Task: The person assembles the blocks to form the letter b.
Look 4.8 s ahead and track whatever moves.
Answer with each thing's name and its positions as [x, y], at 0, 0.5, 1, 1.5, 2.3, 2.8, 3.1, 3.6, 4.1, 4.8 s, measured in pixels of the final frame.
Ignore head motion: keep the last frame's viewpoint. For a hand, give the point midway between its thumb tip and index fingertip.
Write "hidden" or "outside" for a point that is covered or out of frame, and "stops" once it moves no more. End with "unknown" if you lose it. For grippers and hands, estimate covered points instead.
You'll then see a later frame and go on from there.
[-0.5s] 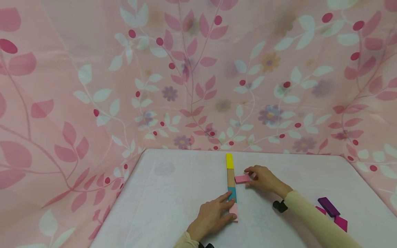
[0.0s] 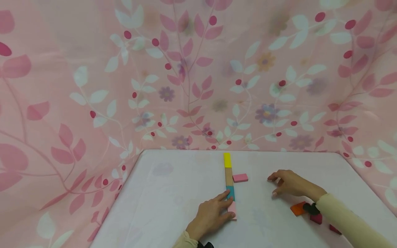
orange block: [299, 209] [300, 209] [302, 209] [296, 204] [276, 192] [266, 184] [263, 182] [256, 179] stops
right hand: [270, 189] [297, 203] [304, 210] [298, 206] [278, 195] [268, 187] [264, 185] [259, 183] stops

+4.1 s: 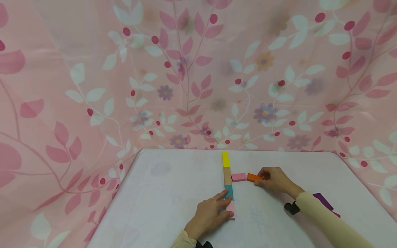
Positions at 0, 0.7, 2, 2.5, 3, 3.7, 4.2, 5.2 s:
magenta block: hidden hidden [314, 212] [314, 210] [304, 203] [282, 193] [271, 190] [268, 190]
right hand: [256, 182] [255, 182] [305, 204] [312, 212] [301, 206] [278, 195] [267, 192] [264, 191]

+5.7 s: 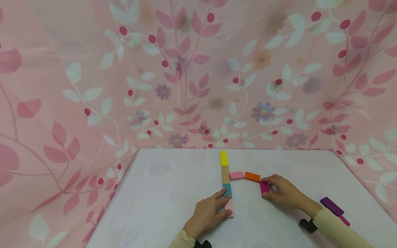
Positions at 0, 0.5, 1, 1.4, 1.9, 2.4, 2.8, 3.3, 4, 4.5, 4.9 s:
purple block: [332, 206] [332, 206] [332, 206] [332, 206] [333, 204] [320, 205] [308, 206] [302, 208] [287, 213] [274, 212] [264, 210]
right hand: [261, 189] [261, 190] [276, 189] [313, 200] [324, 207] [314, 207] [307, 208] [303, 212] [286, 216] [273, 218] [263, 216]

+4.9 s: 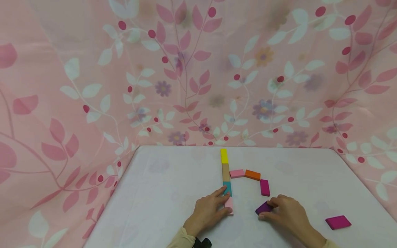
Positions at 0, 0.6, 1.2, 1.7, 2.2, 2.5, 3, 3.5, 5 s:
purple block: [264, 209] [249, 203] [242, 203] stops
right hand: [263, 214] [249, 211] [242, 209] [241, 209] [241, 208] [241, 208] [241, 208] [271, 200] unknown

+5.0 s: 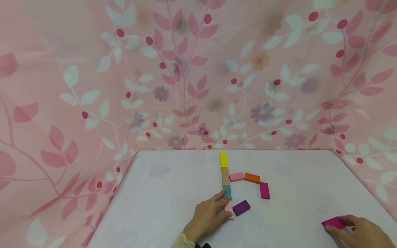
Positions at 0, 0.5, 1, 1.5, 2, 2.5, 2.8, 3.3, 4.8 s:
magenta block: hidden [315, 221] [294, 217] [275, 212] [263, 208] [259, 205] [258, 203] stops

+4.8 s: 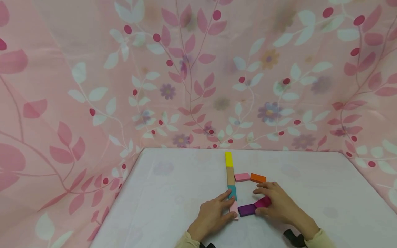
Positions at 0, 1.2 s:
right hand: [254, 204] [269, 191]

